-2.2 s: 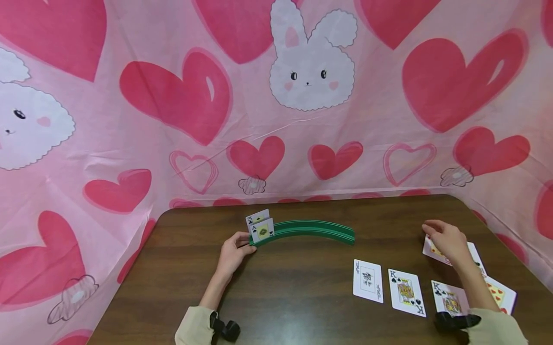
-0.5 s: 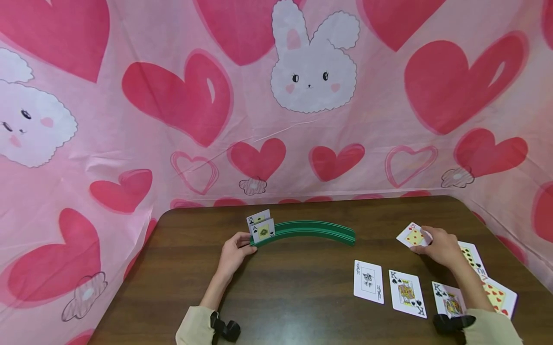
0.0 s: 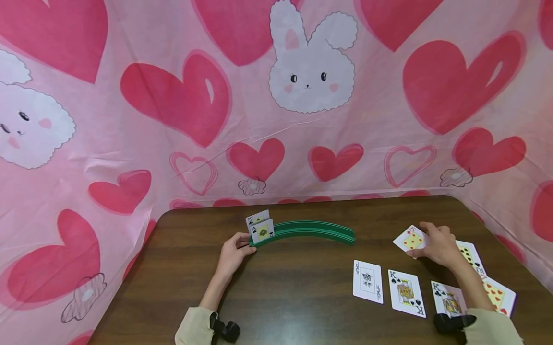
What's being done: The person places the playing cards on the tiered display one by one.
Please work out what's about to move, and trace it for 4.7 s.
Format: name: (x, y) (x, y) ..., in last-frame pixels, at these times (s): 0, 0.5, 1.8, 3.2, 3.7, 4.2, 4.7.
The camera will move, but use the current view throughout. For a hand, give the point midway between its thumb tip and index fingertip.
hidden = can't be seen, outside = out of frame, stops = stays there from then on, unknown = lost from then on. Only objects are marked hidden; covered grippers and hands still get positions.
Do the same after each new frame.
five of diamonds card: (413, 241) (412, 240) (410, 230) (383, 205) (369, 199) (358, 196) (349, 194)
right hand: (420, 240) (428, 230) (421, 227) (401, 195) (386, 189) (372, 186) (364, 183)

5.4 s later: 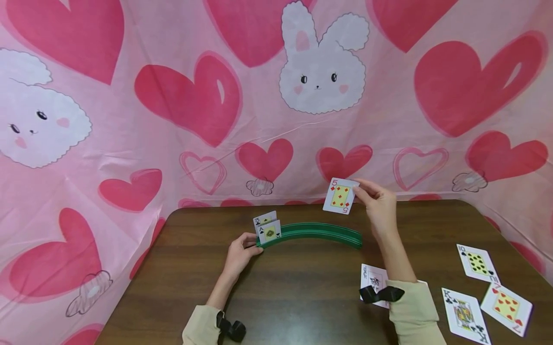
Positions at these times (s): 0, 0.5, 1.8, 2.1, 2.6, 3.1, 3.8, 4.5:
five of diamonds card: (340, 196) (327, 197) (306, 204) (304, 207) (297, 211) (294, 215) stops
right hand: (356, 183) (342, 183) (317, 191) (313, 195) (305, 200) (301, 204) (299, 206) (298, 209)

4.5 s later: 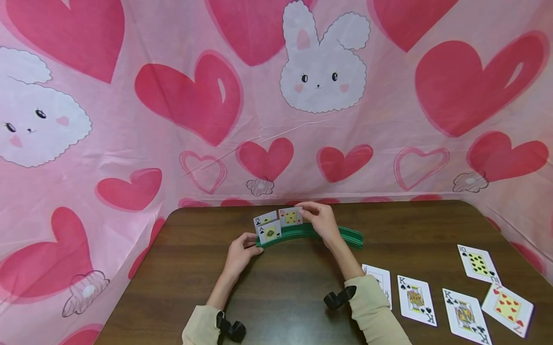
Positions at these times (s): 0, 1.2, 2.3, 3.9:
right hand: (298, 209) (350, 205) (459, 242) unknown

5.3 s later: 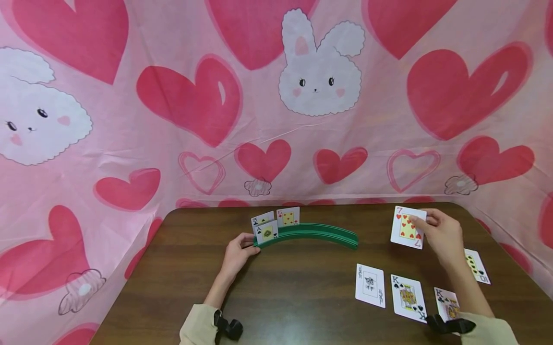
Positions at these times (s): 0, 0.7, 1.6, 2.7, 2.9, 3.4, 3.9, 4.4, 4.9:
seven of hearts card: (409, 227) (377, 216) (351, 208) (322, 209) (317, 210) (307, 214) (302, 217) (295, 223) (293, 224)
right hand: (419, 216) (386, 199) (366, 197) (332, 197) (327, 198) (315, 203) (308, 209) (301, 215) (300, 219)

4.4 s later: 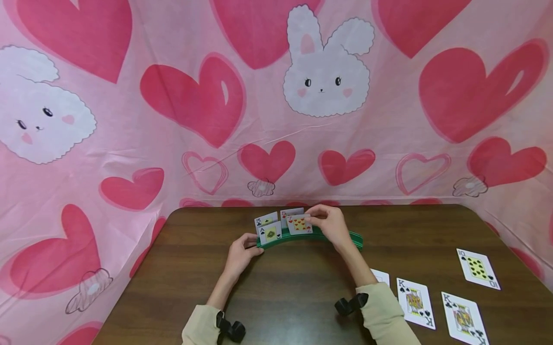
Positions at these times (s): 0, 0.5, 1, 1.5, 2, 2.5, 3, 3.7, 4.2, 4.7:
right hand: (306, 217) (304, 220) (304, 221) (305, 221) (303, 224) (312, 221) (347, 217) (394, 217) (418, 221) (441, 224)

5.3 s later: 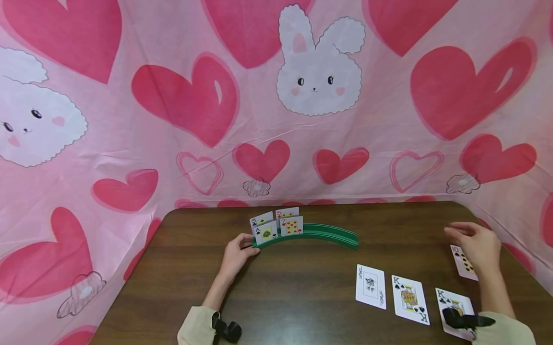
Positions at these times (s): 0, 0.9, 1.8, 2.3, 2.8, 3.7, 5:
ten of spades card: (466, 264) (466, 264) (469, 265) (471, 264) (475, 248) (468, 229) (457, 222)
right hand: (455, 228) (478, 239) (478, 261) (481, 252) (480, 235) (481, 218) (466, 209)

